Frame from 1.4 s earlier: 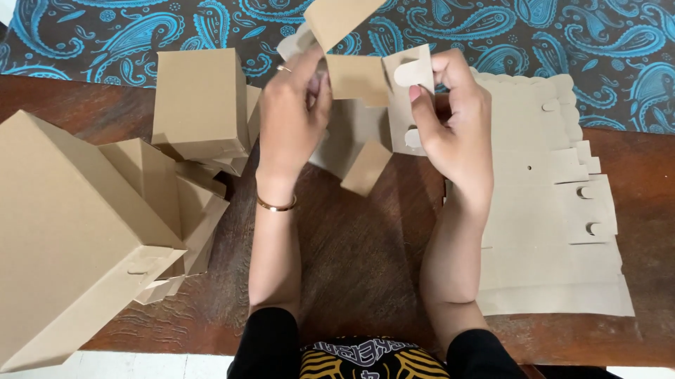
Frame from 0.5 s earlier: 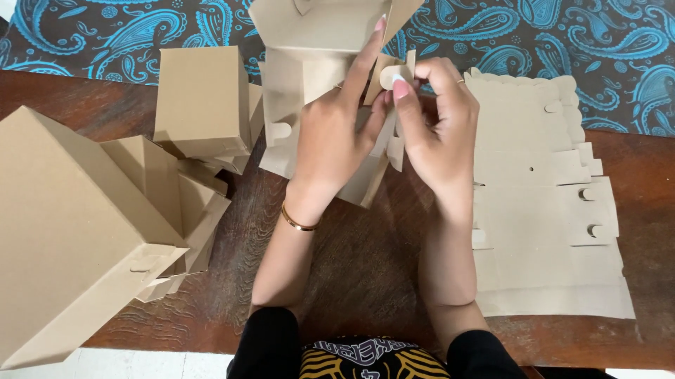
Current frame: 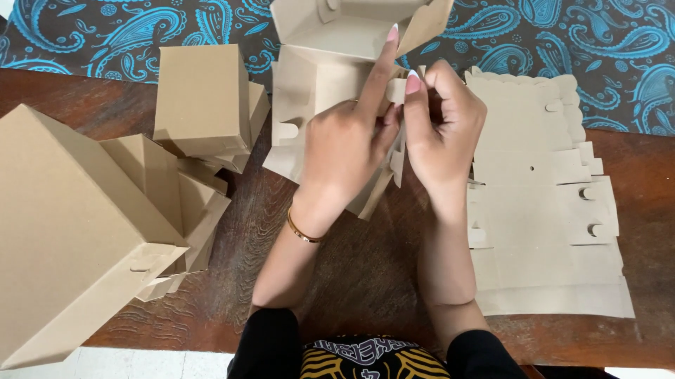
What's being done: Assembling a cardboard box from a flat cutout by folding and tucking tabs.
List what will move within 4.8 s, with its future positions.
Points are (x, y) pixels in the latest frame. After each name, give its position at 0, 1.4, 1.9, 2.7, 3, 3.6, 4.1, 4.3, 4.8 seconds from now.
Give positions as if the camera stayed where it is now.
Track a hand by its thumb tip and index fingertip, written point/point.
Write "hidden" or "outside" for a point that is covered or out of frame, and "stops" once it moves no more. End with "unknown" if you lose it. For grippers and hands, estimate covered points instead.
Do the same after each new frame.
brown cardboard box with tabs and scalloped lid: (343, 86) (349, 78) (362, 57) (319, 86) (310, 86) (313, 80) (321, 78) (324, 77) (314, 69)
left hand: (391, 106)/(390, 44) (407, 100)/(408, 49) (413, 102)/(418, 54) (395, 95)/(389, 83) (398, 96)/(387, 86) (402, 98)/(392, 89) (402, 97)/(398, 94) (400, 96)/(398, 94) (390, 87)/(389, 79)
right hand: (416, 75)/(431, 113) (434, 71)/(442, 116) (480, 67)/(460, 97) (445, 89)/(441, 73) (444, 100)/(425, 39) (437, 111)/(423, 53) (438, 114)/(428, 39) (437, 117)/(430, 46) (440, 96)/(419, 50)

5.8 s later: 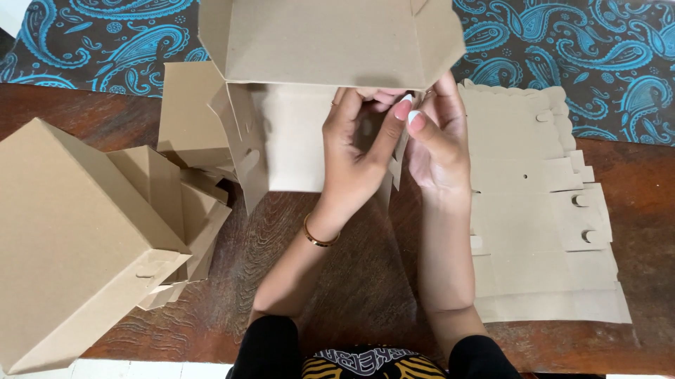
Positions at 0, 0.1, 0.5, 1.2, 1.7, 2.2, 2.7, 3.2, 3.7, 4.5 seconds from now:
brown cardboard box with tabs and scalloped lid: (322, 86) (324, 89) (387, 65) (425, 81) (389, 70) (452, 79) (427, 85) (418, 81) (426, 81) (429, 90)
left hand: (402, 106)/(395, 103) (404, 105)/(404, 95) (419, 119)/(417, 84) (370, 105)/(356, 50) (373, 87)/(315, 28) (394, 100)/(380, 89) (390, 93)/(390, 93) (375, 98)/(388, 98) (389, 98)/(392, 99) (389, 94)/(380, 57)
right hand: (413, 117)/(415, 71) (415, 115)/(413, 67) (466, 79)/(480, 35) (513, 84)/(510, 30) (516, 62)/(501, 73) (437, 87)/(432, 62) (414, 89)/(414, 71) (409, 93)/(415, 78) (418, 94)/(418, 83) (410, 100)/(414, 86)

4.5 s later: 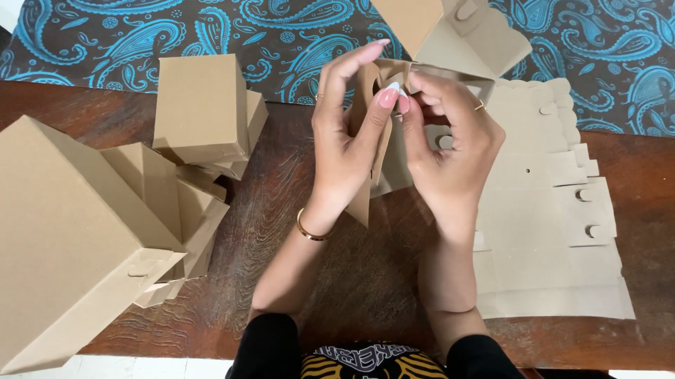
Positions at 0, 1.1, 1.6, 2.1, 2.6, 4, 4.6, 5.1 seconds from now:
brown cardboard box with tabs and scalloped lid: (427, 84) (424, 87) (370, 70) (331, 54) (348, 42) (373, 101) (363, 94) (362, 105)
left hand: (386, 89)/(377, 50) (387, 91)/(376, 58) (311, 62)/(289, 34) (245, 64)/(239, 43) (249, 70)/(221, 53) (405, 111)/(363, 50) (366, 79)/(367, 110) (322, 64)/(311, 111)
right hand: (408, 95)/(413, 80) (419, 107)/(389, 89) (526, 91)/(507, 66) (336, 184)/(343, 135) (371, 102)/(377, 115) (427, 82)/(427, 93) (379, 93)/(393, 72) (342, 118)/(373, 71)

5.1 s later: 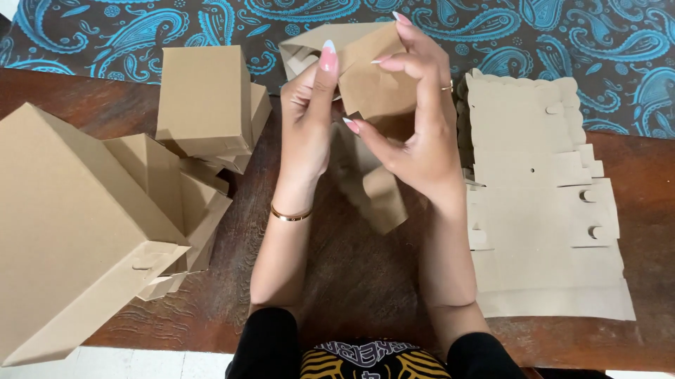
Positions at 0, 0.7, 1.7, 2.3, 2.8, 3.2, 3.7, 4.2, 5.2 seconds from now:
brown cardboard box with tabs and scalloped lid: (369, 100) (342, 85) (369, 109) (380, 126) (372, 128) (368, 128) (362, 127) (359, 128) (371, 123)
left hand: (329, 57)/(317, 105) (367, 78)/(369, 79) (396, 88)/(396, 55) (402, 93)/(402, 57) (401, 91)/(399, 54) (402, 91)/(403, 54) (407, 96)/(408, 59) (408, 103)/(417, 60) (428, 131)/(435, 75)
right hand: (348, 114)/(381, 65) (409, 74)/(407, 72) (428, 70)/(430, 87) (436, 72)/(450, 68) (434, 71)/(450, 62) (435, 66)/(434, 86) (435, 72)/(461, 56) (443, 77)/(467, 41) (442, 68)/(480, 36)

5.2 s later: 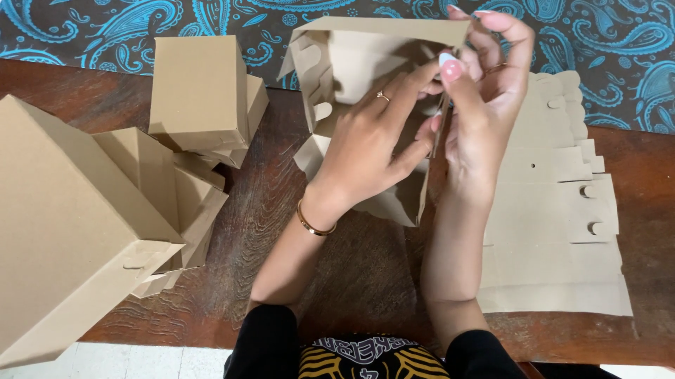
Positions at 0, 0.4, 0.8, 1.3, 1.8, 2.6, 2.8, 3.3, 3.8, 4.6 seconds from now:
brown cardboard box with tabs and scalloped lid: (371, 116) (423, 111) (429, 116) (397, 90) (410, 73) (413, 94) (413, 94) (423, 94) (430, 90) (427, 80)
left hand: (430, 125)/(438, 66) (332, 55)/(265, 2) (371, 82)/(348, 13) (368, 66)/(308, 3) (395, 91)/(369, 21) (394, 127)/(400, 110) (396, 130)/(399, 113) (405, 73)/(399, 62) (391, 73)/(391, 65) (382, 81)/(398, 62)
right hand: (446, 59)/(486, 26) (533, 58)/(551, 21) (551, 62)/(544, 23) (535, 42)/(545, 28) (386, 99)/(438, 50) (479, 56)/(475, 54) (478, 55)/(477, 55) (422, 64)/(437, 48) (404, 68)/(418, 56) (431, 76)/(421, 57)

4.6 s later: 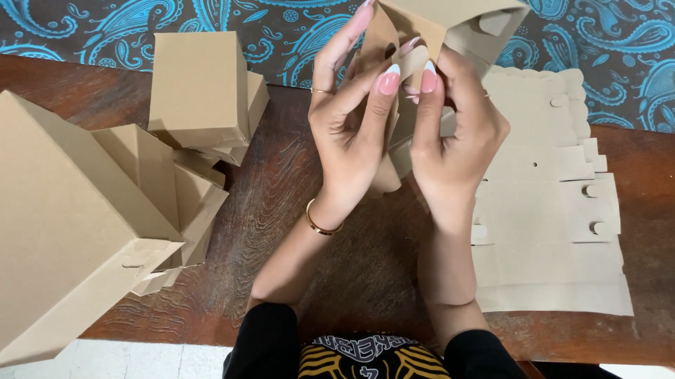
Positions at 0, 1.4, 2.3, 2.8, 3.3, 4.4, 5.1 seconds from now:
brown cardboard box with tabs and scalloped lid: (432, 79) (432, 90) (425, 91) (375, 80) (369, 111) (446, 86) (408, 65)
left hand: (386, 80)/(403, 61) (392, 75)/(383, 75) (410, 76)/(379, 16) (308, 38)/(258, 2) (274, 28)/(263, 7) (379, 114)/(383, 57) (350, 81)/(314, 7)
right hand: (437, 75)/(426, 55) (417, 84)/(447, 52) (418, 104)/(420, 59) (493, 87)/(491, 49) (456, 184)/(495, 54) (523, 58)/(514, 20) (459, 73)/(496, 12)

